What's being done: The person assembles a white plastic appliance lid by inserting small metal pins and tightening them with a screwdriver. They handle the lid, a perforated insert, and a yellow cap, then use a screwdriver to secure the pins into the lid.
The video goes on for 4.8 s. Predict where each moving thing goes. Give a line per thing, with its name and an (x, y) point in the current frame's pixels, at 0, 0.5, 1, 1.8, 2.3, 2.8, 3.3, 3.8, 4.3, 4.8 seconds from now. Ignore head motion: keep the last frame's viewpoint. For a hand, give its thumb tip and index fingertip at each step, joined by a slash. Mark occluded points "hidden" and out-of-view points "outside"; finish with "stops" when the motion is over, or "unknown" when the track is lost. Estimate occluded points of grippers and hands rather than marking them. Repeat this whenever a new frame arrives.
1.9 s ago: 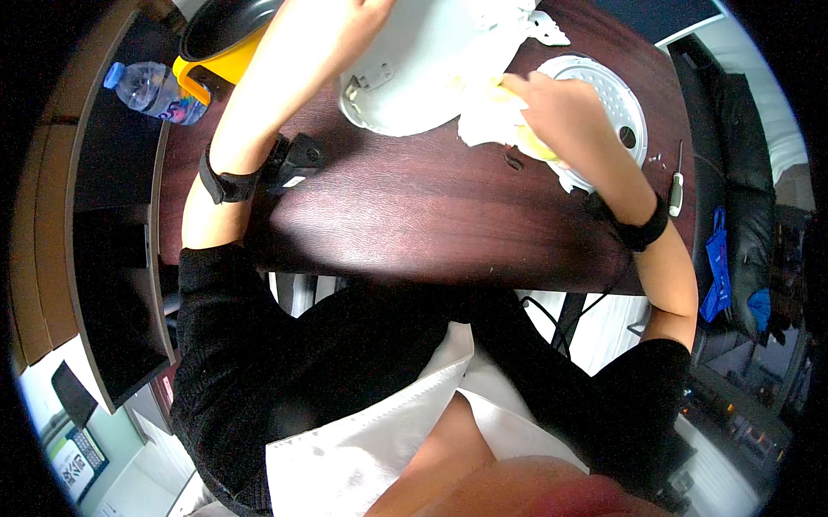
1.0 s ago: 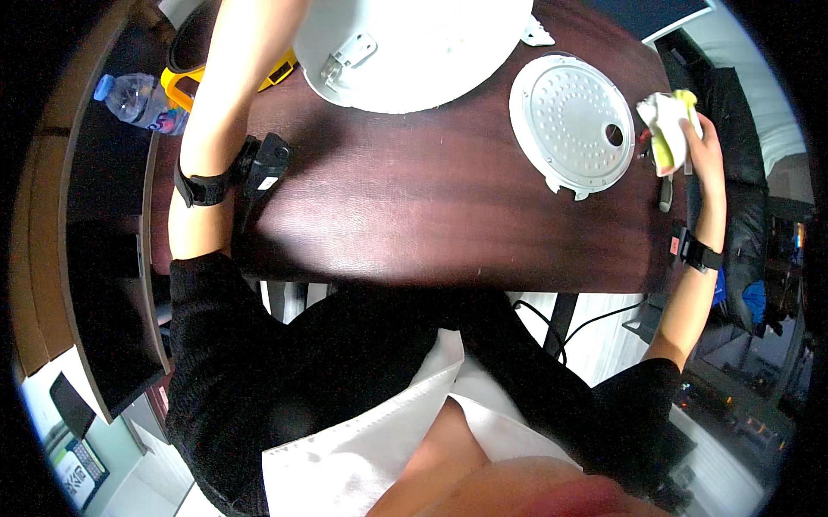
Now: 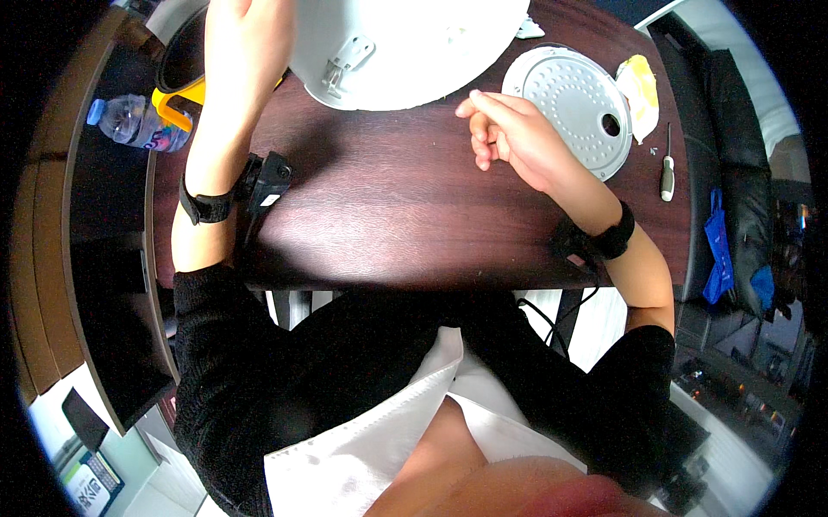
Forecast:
white plastic rice cooker lid: (408, 28) (412, 36) (389, 29) (410, 33) (405, 32) (417, 31) (410, 26) (420, 22) (419, 35) (418, 44)
right hand: (475, 93)/(460, 119) (481, 94)/(472, 121) (482, 123)/(470, 117) (437, 102)/(430, 127) (474, 111)/(464, 133) (416, 101)/(410, 125) (482, 105)/(474, 131) (550, 80)/(532, 103) (643, 116)/(637, 152) (647, 144)/(621, 153)

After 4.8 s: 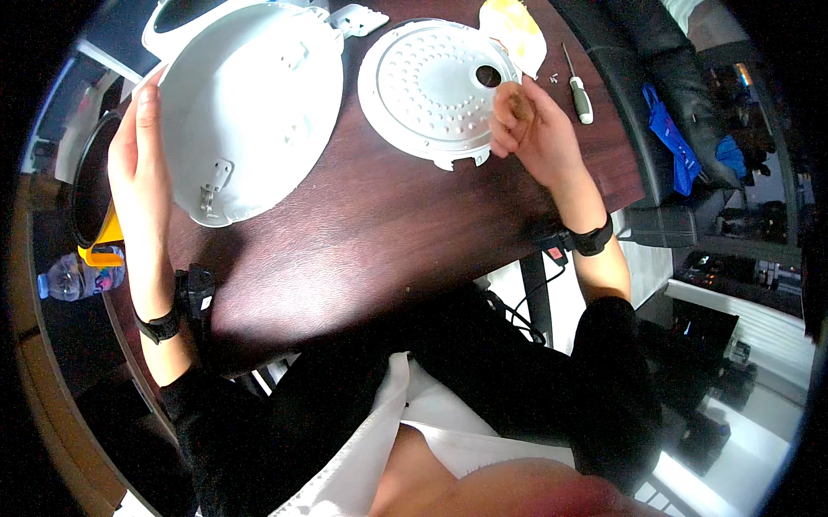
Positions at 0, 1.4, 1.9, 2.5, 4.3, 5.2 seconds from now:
white plastic rice cooker lid: (251, 111) (245, 118) (245, 117) (248, 116) (287, 166) (281, 147)
left hand: (149, 92)/(160, 68) (145, 102)/(157, 82) (154, 97)/(166, 76) (180, 109)/(176, 74) (203, 173)/(208, 164) (201, 130)/(199, 108)
right hand: (529, 79)/(503, 103) (607, 69)/(591, 79) (582, 31)/(572, 47) (515, 10)/(510, 38) (526, 36)/(536, 57) (498, 99)/(520, 124)

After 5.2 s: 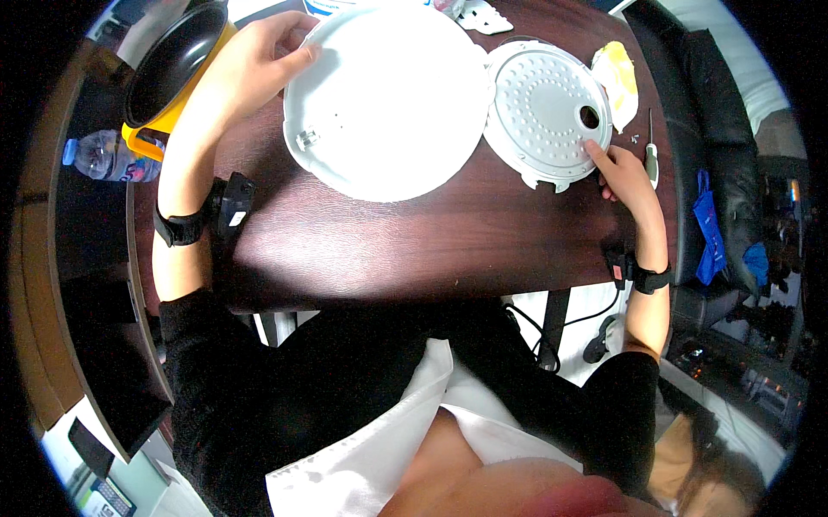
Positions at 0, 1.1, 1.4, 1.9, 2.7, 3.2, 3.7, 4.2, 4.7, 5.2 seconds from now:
white plastic rice cooker lid: (387, 101) (423, 16) (401, 15) (369, 24) (463, 103) (568, 104) (619, 115) (597, 102) (516, 94) outside
round perforated metal plate: (546, 114) (503, 150) (501, 145) (383, 179) stops
left hand: (315, 49)/(317, 28) outside outside outside (330, 1)/outside (351, 113)/(372, 66) (379, 173)/(407, 115) (439, 198)/(467, 184) (444, 56)/(446, 43) outside
right hand: (589, 141)/(596, 170) (560, 163)/(563, 170) (549, 150)/(547, 136) (433, 140)/(433, 129) (470, 74)/(448, 73) (593, 112)/(576, 104) (652, 120)/(637, 112) (641, 118)/(621, 106) (575, 81)/(535, 76) (604, 44)/(570, 51)

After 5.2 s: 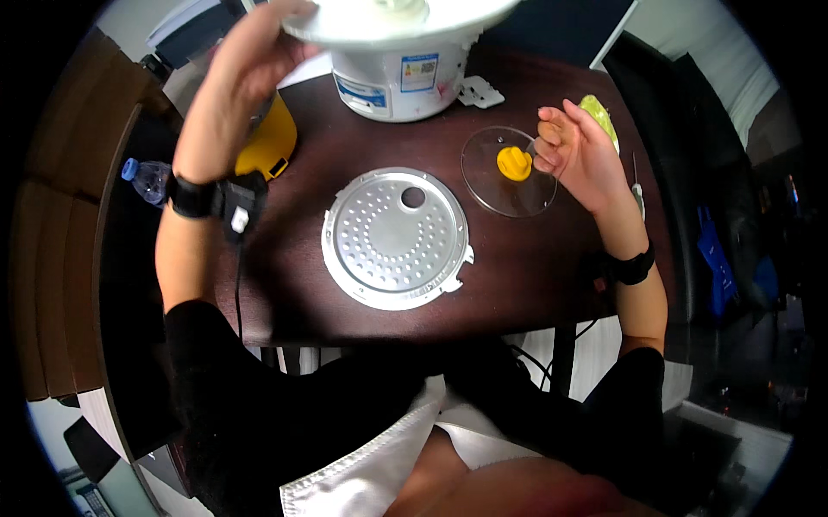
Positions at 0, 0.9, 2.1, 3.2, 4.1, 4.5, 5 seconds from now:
round perforated metal plate: (396, 238) (396, 238) (396, 238) (396, 238) (396, 238) (409, 218) (480, 174)
glass lid with yellow knob: (511, 171) (511, 171) (511, 171) (511, 171) (511, 171) (513, 147) (519, 100)
left hand: (297, 14)/(308, 16) (280, 41)/(281, 48) unknown
right hand: (564, 102)/(536, 115) (621, 194)/(609, 203) (778, 380)/(768, 253) unknown

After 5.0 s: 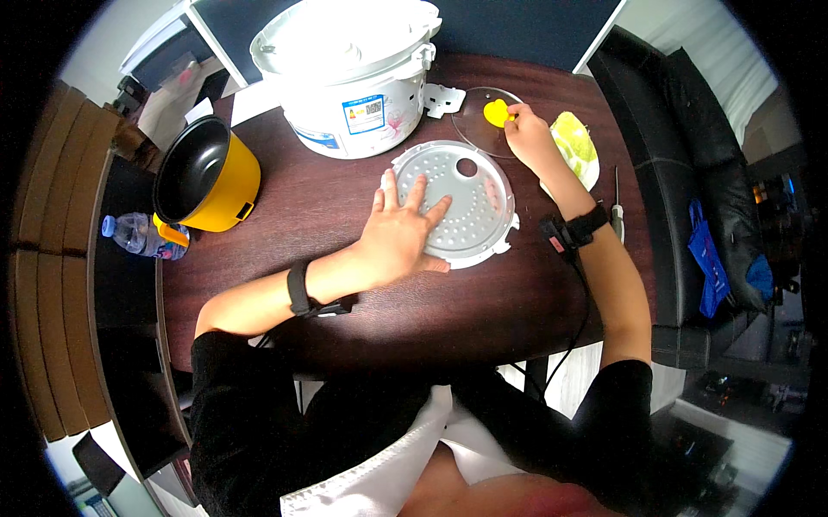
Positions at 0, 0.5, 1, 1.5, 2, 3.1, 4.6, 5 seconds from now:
white plastic rice cooker lid: (344, 36) (344, 36) (344, 36) (336, 35) (275, 35) (399, 216) (363, 180) (362, 179)
round perforated metal plate: (450, 204) (477, 165) stops
glass lid with yellow knob: (493, 120) (504, 95) stops
small metal screw: (595, 203) (595, 203) (572, 204) (577, 209) (548, 218) hidden (411, 203) (368, 154)
left hand: (437, 267)/(449, 197) (458, 203)/(452, 157) (239, 44)/(215, 51) (247, 50)/(243, 50) (186, 62)/(190, 55) (394, 215)/(393, 163) (348, 155)/(363, 108) (352, 163)/(368, 113)
right hand: (508, 120)/(512, 111) (599, 196)/(598, 196) (575, 203)/(580, 202) (580, 212)/(584, 216) (550, 224)/(548, 221) (428, 186)/(419, 176) (422, 206)/(429, 200) (378, 154)/(381, 150)

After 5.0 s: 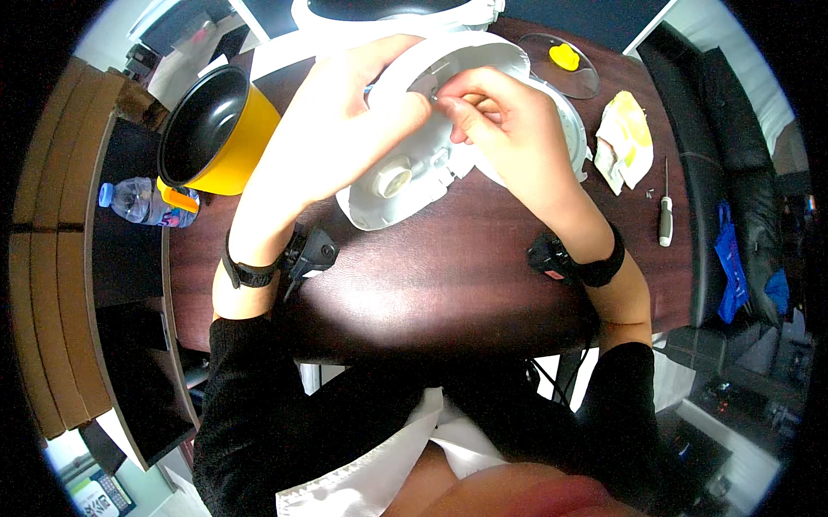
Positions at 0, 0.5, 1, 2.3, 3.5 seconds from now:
right hand: (441, 103)/(444, 100) (437, 102)/(447, 97) (442, 103)/(459, 97) (442, 111)/(462, 107) (442, 109)/(461, 105)

